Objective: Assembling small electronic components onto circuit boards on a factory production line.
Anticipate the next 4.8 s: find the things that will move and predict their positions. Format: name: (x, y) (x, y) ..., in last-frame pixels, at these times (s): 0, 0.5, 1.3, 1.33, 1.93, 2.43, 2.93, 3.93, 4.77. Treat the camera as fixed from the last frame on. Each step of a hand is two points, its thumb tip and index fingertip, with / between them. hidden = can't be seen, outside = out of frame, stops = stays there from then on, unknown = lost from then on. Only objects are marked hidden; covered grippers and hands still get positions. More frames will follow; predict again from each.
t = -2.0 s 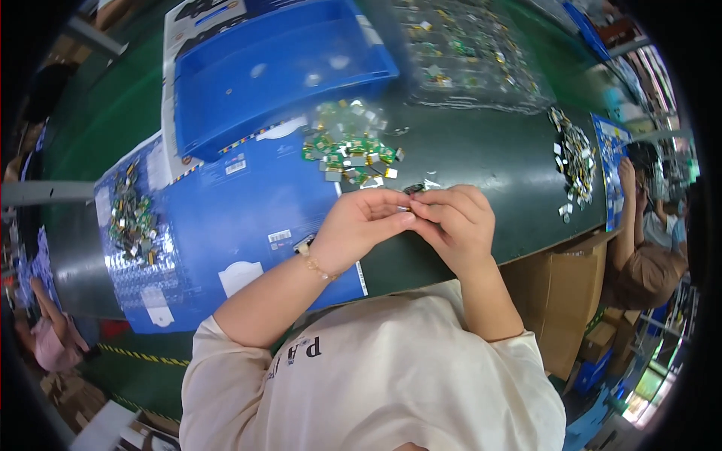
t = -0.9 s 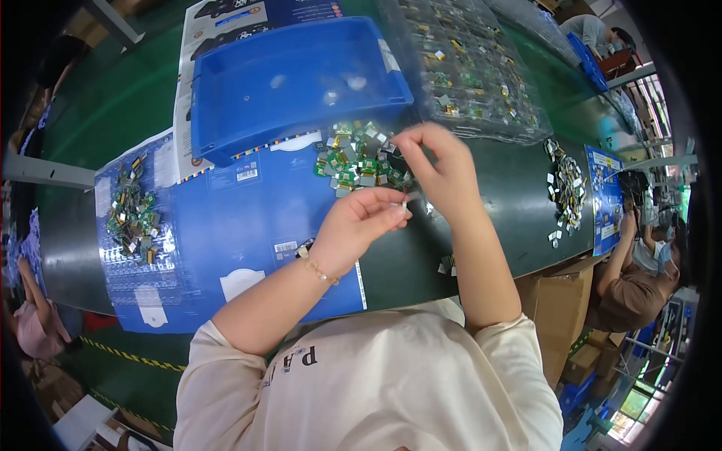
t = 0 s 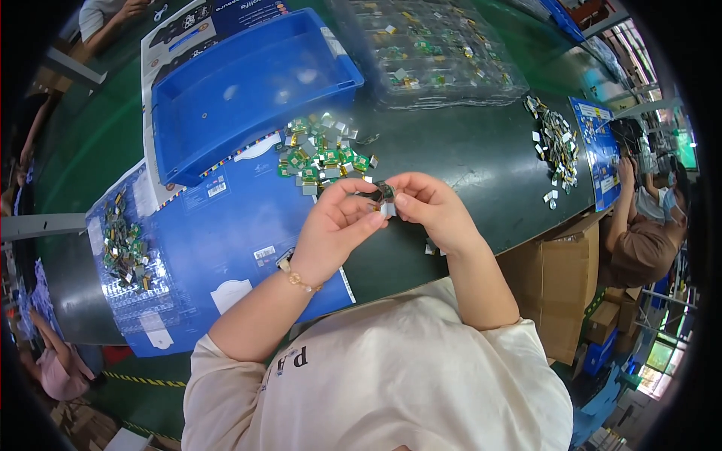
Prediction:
small green circuit board with display and battery: (385, 200) (388, 204) (394, 220) (393, 220) (392, 216) (388, 218) (388, 218) (380, 206) (378, 202)
left hand: (374, 217)/(372, 188) (376, 219)/(373, 192) (375, 222)/(388, 220) (374, 221)/(388, 219) (364, 212)/(383, 209) (364, 211)/(384, 208) (364, 211)/(384, 208) (364, 211)/(374, 202) (365, 213)/(370, 206)
right hand: (396, 196)/(382, 187) (395, 210)/(400, 211) (393, 224)/(399, 225) (391, 223)/(398, 225) (391, 222)/(407, 222) (389, 222)/(407, 221) (389, 222)/(408, 221) (382, 213)/(392, 192) (391, 210)/(398, 205)

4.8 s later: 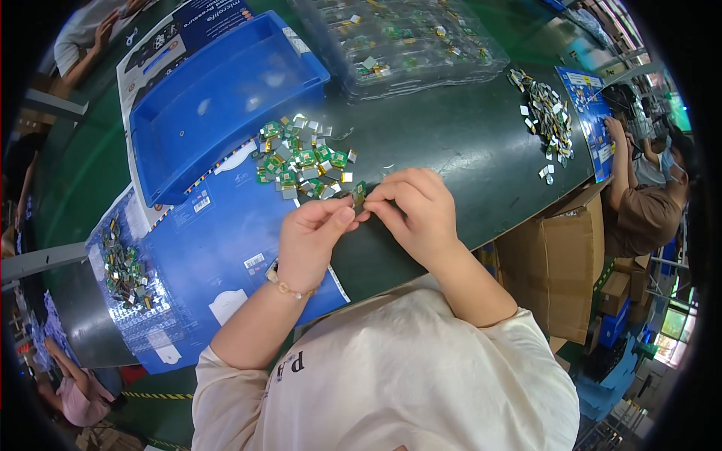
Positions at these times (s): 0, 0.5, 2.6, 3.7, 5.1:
small green circuit board with display and battery: (359, 197) (343, 188) hidden hidden hidden
small green circuit board with display and battery: hidden hidden (429, 232) (417, 228) (339, 194)
left hand: (347, 210)/(353, 202) (332, 200)/(339, 184) (272, 176)/(271, 147) (366, 234)/(383, 229) (340, 202)/(337, 179)
right hand: (374, 204)/(379, 198) (368, 219)/(375, 216) unknown

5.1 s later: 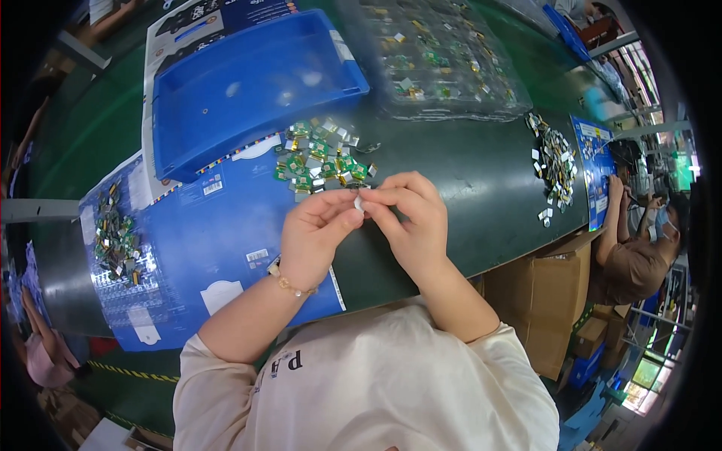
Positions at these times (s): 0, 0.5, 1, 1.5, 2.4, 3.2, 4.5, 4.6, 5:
small green circuit board with display and battery: (360, 205) (359, 192) (379, 221) (391, 227) (390, 232) (395, 238) (389, 229) (391, 227) (389, 223)
left hand: (356, 213)/(357, 190) (354, 202)/(353, 176) (357, 215)/(373, 204) (369, 226)/(383, 219) (363, 219)/(378, 217) (380, 237)/(386, 229) (371, 228)/(382, 228) (369, 225)/(381, 225) (368, 221)/(380, 221)
right hand: (370, 203)/(370, 192) (337, 90)/(340, 74) (394, 213)/(379, 204) (404, 226)/(405, 224) (395, 239)/(398, 235) (392, 249)/(398, 240) (388, 235)/(390, 236) (388, 232)/(391, 234) (386, 230)/(393, 229)

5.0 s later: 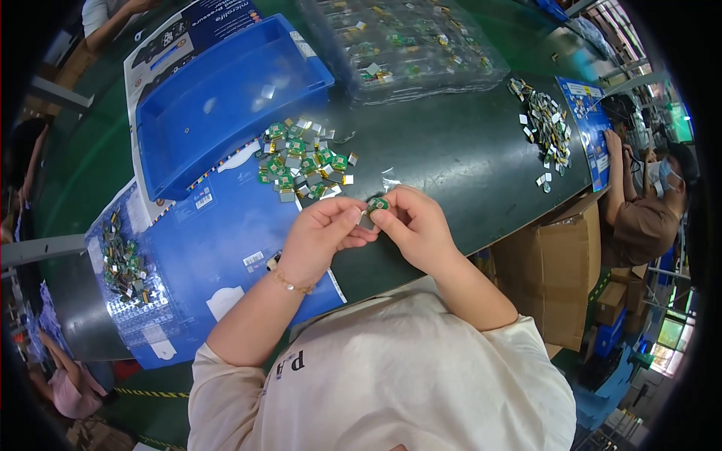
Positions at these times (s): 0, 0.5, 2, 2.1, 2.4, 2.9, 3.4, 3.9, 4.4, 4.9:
small green circuit board with display and battery: (373, 209) (372, 208) (354, 196) (353, 194) (356, 197) (353, 194) (343, 187) (346, 189) (342, 195) hidden
left hand: (353, 210)/(367, 209) (351, 210)/(366, 208) (345, 208)/(353, 204) (338, 205)/(347, 197) (346, 212)/(351, 199) (347, 211)/(349, 194) (334, 199)/(339, 187) (337, 202)/(341, 187) (335, 201)/(349, 196) (310, 182)/(302, 181)
right hand: (373, 216)/(381, 215) (372, 216)/(383, 215) (365, 207)/(372, 198) (368, 205)/(375, 194) (371, 206)/(377, 197) (373, 213)/(379, 210) (407, 181)/(407, 176) (399, 171)/(407, 157) (403, 173)/(404, 155) (350, 160)/(350, 131)

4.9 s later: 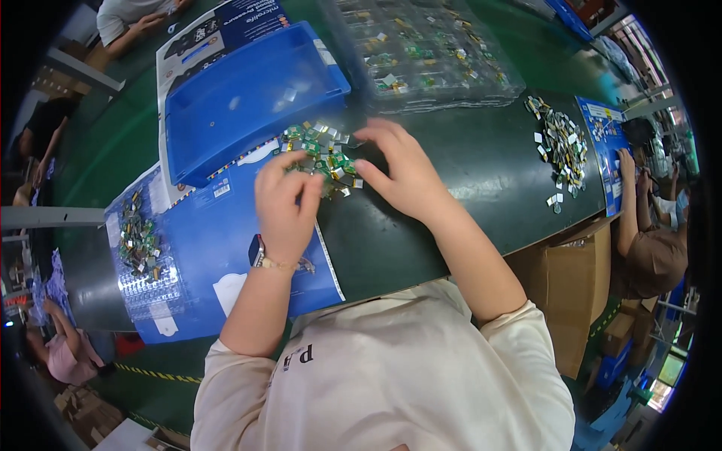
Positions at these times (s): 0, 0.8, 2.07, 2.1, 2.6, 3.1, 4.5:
pile of green circuit boards with gray displays: (324, 158) (330, 187) (119, 247) (120, 245) hidden hidden hidden
small handful of green circuit boards: hidden hidden (325, 189) (325, 188) (316, 167) hidden hidden
left hand: (321, 182)/(314, 180) (342, 202)/(333, 152) (120, 241)/(110, 236) (121, 240)/(112, 234) (127, 285)/(111, 275) (190, 274)/(128, 273) (143, 244)/(124, 228)
right hand: (361, 164)/(362, 137) (340, 188)/(335, 160) (331, 205)/(314, 187) (331, 202)/(315, 187) (306, 166)/(303, 154) (149, 224)/(155, 197) (443, 218)/(432, 216)

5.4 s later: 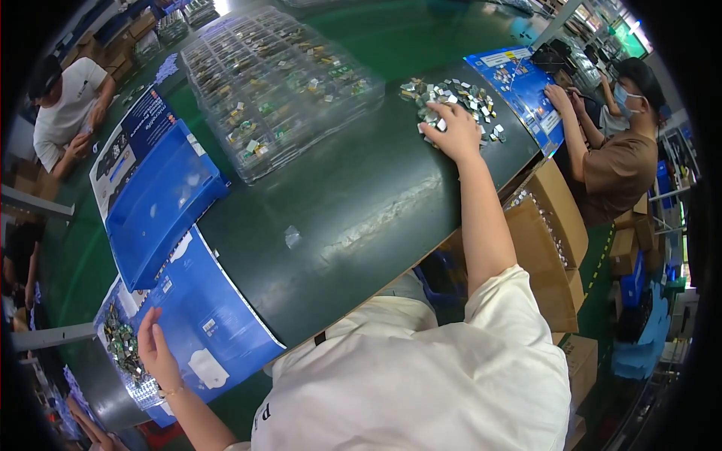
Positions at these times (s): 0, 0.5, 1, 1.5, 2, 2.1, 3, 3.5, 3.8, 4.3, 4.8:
pile of green circuit boards with white squares: (449, 110) (362, 183) (386, 193) (369, 238) (319, 261) (307, 264) (300, 262) (308, 262) (318, 262) (321, 262) (323, 257)
left hand: (154, 326)/(150, 309) (271, 295)/(259, 254) (371, 239)/(371, 152) (365, 270)/(366, 212) (311, 298)/(313, 241) (285, 266)/(286, 227) (271, 225)/(272, 218) (288, 262)/(259, 205) (338, 307)/(316, 237) (337, 308)/(323, 234) (340, 276)/(333, 241)
right hand: (423, 129)/(434, 105) (363, 205)/(369, 155) (399, 227)/(394, 156) (376, 272)/(368, 211) (329, 288)/(336, 227) (326, 287)/(333, 225) (322, 277)/(328, 225) (345, 275)/(342, 223) (330, 294)/(324, 235) (343, 209)/(334, 187) (340, 206)/(345, 200)

